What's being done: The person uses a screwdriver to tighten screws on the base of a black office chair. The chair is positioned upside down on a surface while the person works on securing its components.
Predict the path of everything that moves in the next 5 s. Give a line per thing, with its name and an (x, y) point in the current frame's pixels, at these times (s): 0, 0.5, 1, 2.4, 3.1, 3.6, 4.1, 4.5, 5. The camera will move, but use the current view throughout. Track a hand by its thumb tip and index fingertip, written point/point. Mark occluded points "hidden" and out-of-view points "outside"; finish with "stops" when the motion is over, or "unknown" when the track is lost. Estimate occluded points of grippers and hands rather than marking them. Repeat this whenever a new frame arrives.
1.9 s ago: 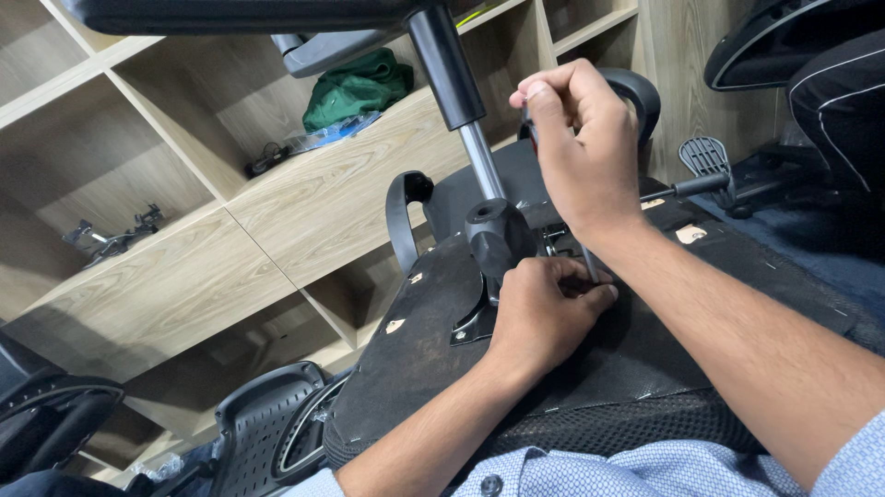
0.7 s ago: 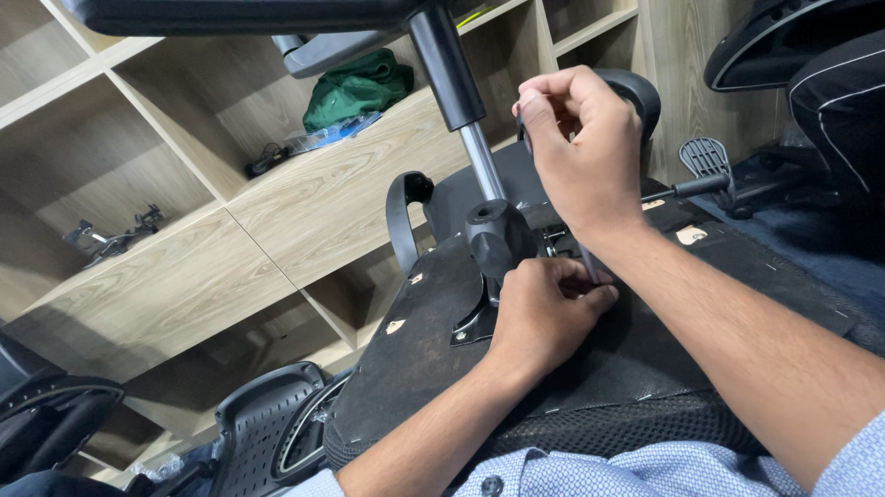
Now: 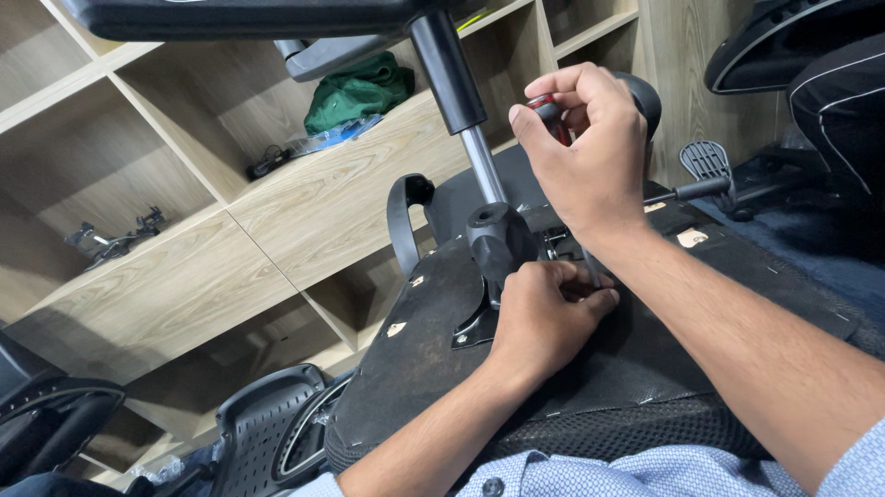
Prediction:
right hand: (518, 111)/(534, 100) (513, 105)/(529, 100) (520, 103)/(522, 87) (514, 122)/(527, 107) (518, 92)/(526, 101) (514, 100)/(517, 103) (519, 94)/(526, 100) (518, 118)/(530, 106) (512, 124)/(531, 108)

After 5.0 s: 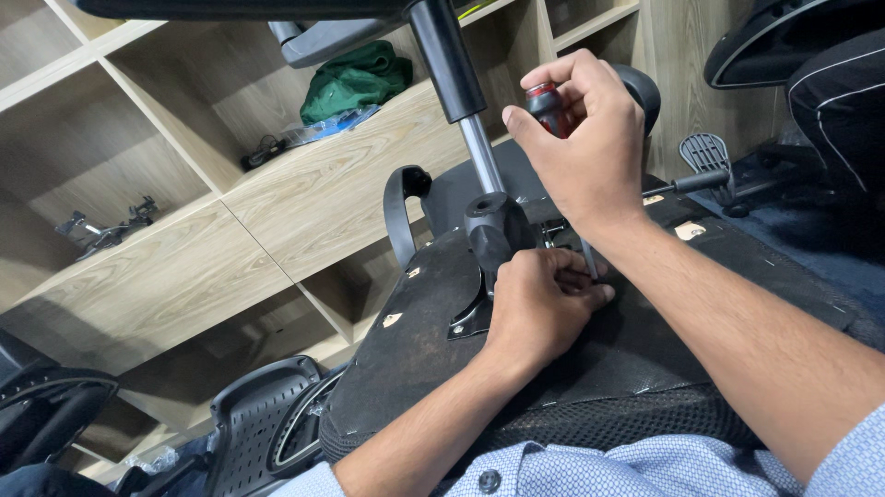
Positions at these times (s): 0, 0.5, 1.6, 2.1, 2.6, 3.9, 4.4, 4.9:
right hand: (512, 110)/(533, 95) (509, 110)/(522, 91) (503, 109)/(513, 97) (510, 103)/(516, 99) (514, 99)/(520, 94) (501, 112)/(520, 102) (517, 99)/(515, 104) (529, 91)/(519, 98)

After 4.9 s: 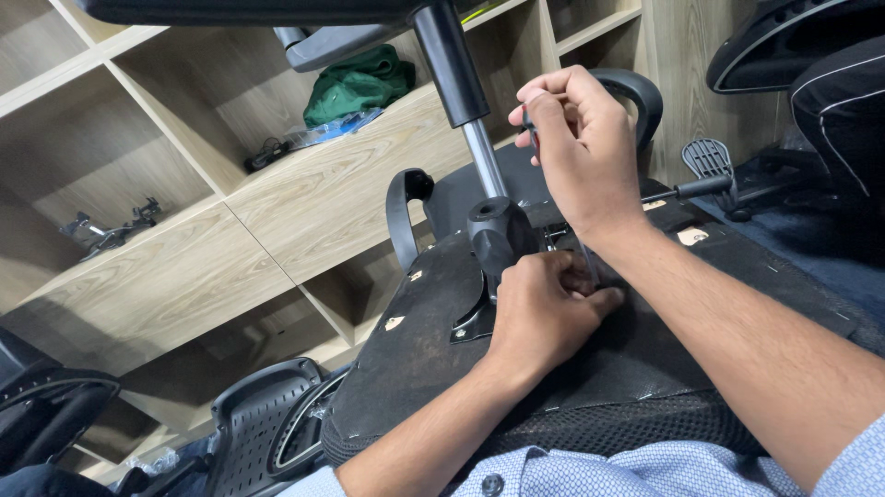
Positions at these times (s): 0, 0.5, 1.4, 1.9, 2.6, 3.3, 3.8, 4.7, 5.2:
right hand: (532, 97)/(521, 104) (513, 115)/(525, 109) (523, 104)/(519, 100) (506, 105)/(523, 109) (509, 110)/(524, 106) (516, 107)/(534, 114) (512, 110)/(521, 104) (530, 94)/(519, 108) (511, 115)/(523, 115)

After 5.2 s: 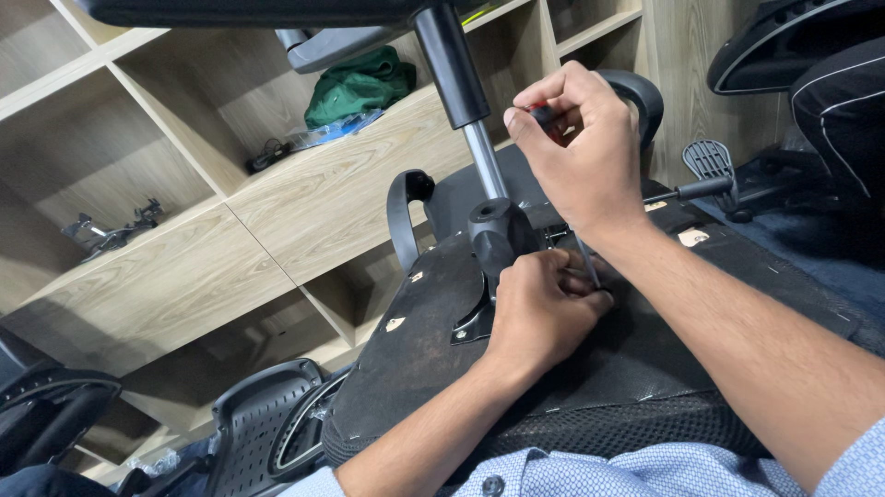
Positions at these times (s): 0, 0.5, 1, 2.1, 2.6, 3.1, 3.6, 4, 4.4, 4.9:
right hand: (512, 113)/(523, 114) (534, 100)/(518, 107) (515, 116)/(532, 106) (520, 110)/(523, 105) (537, 92)/(536, 96) (508, 124)/(525, 108) (516, 114)/(519, 100) (533, 96)/(525, 104) (513, 120)/(525, 107) (515, 124)/(523, 109)

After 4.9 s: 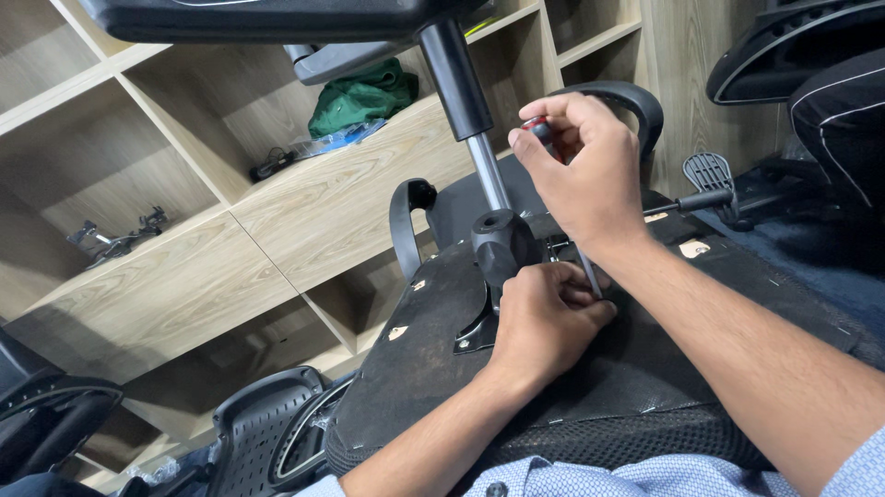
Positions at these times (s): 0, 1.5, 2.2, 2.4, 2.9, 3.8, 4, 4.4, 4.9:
left hand: (609, 309)/(595, 292) (606, 308)/(592, 290) (608, 307)/(592, 289) (606, 310)/(586, 303) (605, 310)/(591, 296) (606, 309)/(591, 299) (609, 308)/(590, 300) (608, 298)/(596, 284) (629, 323)/(612, 300)
right hand: (517, 134)/(525, 120) (514, 127)/(522, 112) (512, 135)/(533, 122) (537, 112)/(522, 119) (515, 137)/(524, 119) (531, 116)/(525, 119) (531, 123)/(520, 118) (516, 131)/(514, 119) (520, 139)/(513, 141)

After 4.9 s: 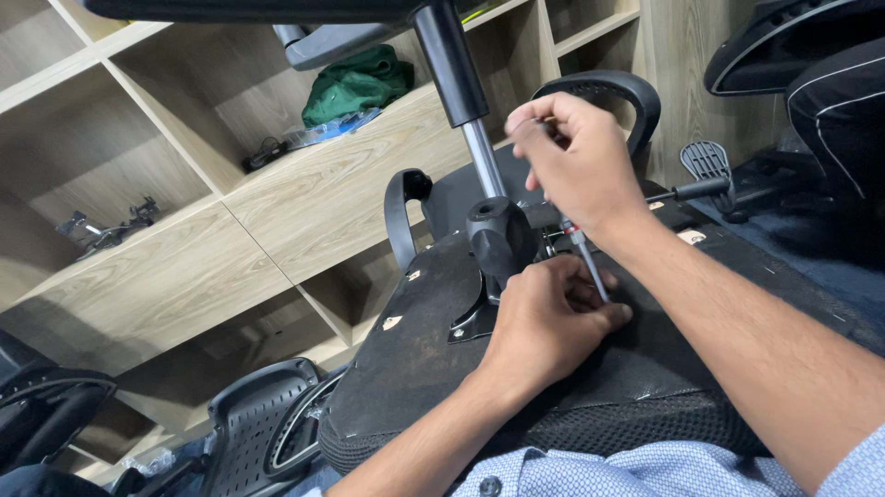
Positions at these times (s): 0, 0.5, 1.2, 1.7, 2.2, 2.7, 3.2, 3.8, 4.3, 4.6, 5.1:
red and black screwdriver: (567, 210) (559, 179) (465, 201) (459, 192) (551, 188) (559, 188) (571, 194) stops
left hand: (626, 314)/(609, 292) (540, 315)/(538, 292) (453, 333)/(456, 311) (447, 322)/(449, 308) (590, 286)/(585, 275) (597, 281)/(590, 277) (605, 286)/(595, 280) (597, 288)/(600, 275) (595, 292)/(599, 279) (607, 301)/(598, 282) (607, 301)/(603, 275)
right hand: (517, 127)/(510, 129) (540, 87)/(545, 76) (424, 119)/(434, 104) (425, 104)/(428, 89) (505, 100)/(506, 88) (512, 108)/(517, 93) (522, 101)/(523, 94) (525, 115)/(531, 103) (519, 114)/(523, 95) (514, 114)/(541, 100) (506, 121)/(540, 99)

